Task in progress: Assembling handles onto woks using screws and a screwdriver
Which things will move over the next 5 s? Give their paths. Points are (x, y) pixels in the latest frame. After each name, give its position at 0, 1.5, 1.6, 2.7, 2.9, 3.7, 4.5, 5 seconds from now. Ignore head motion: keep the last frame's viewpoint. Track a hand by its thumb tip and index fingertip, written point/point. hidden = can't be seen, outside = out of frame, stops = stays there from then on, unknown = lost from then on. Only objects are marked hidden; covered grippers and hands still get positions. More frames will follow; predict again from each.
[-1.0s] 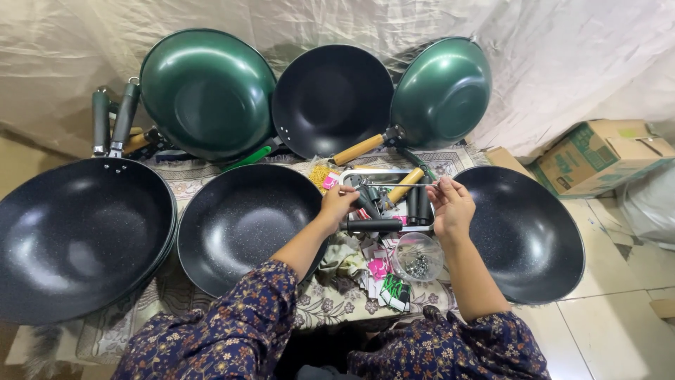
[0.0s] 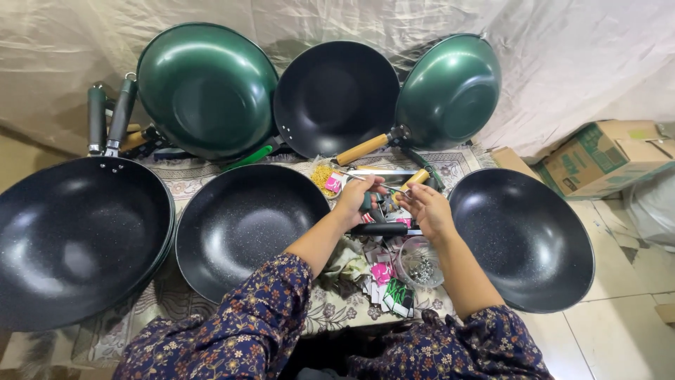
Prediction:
long thin metal bolt: (369, 182) (344, 182) (344, 183) (342, 184) (342, 184) (340, 181) stops
loose wooden handle: (412, 183) (406, 194) (406, 194) (416, 189) (416, 189) (426, 182) (422, 187) (422, 187)
dark green handle end cap: (366, 201) (353, 201) (352, 202) (350, 202) stops
loose dark gray-green handle: (377, 211) (377, 211) (377, 211) (368, 198) (368, 198) (387, 188) (384, 184) hidden
left hand: (373, 176)/(382, 180) (348, 174)/(359, 179) (348, 175)/(359, 180) (345, 175)/(356, 180) (344, 174)/(354, 179) (342, 174)/(353, 178) stops
right hand: (413, 186)/(410, 183) (402, 202)/(403, 201) (406, 196)/(403, 198) (361, 208)/(373, 189) (363, 212)/(373, 189) (393, 202)/(394, 177) (382, 205)/(384, 203) (373, 215)/(372, 210)

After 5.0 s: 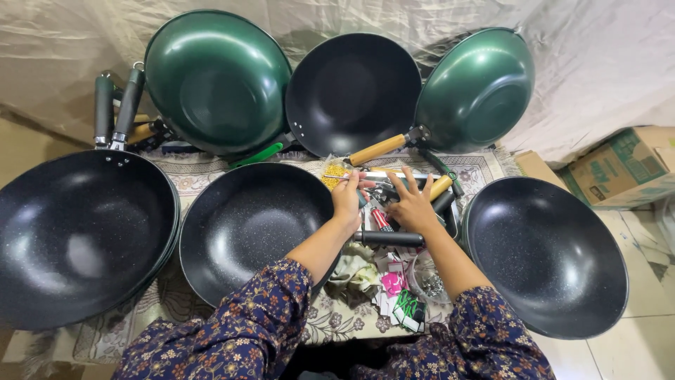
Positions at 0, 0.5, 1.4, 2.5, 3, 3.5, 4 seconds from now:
long thin metal bolt: (353, 178) (351, 179) (352, 184) (355, 197) (374, 188) (383, 188) (384, 191)
dark green handle end cap: (362, 198) (359, 199) (356, 206) (353, 231) (359, 233) (332, 201) (333, 201)
left hand: (355, 171)/(365, 175) (352, 170)/(363, 175) (352, 176)/(363, 180) (381, 208)/(377, 213) (389, 210)/(388, 211) (354, 176)/(357, 173) (360, 181)/(359, 174)
right hand: (388, 215)/(387, 210) (390, 213)/(385, 211) (405, 195)/(410, 193) (376, 216)/(382, 211) (383, 214)/(391, 206) (409, 205)/(406, 200) (413, 203)/(408, 200)

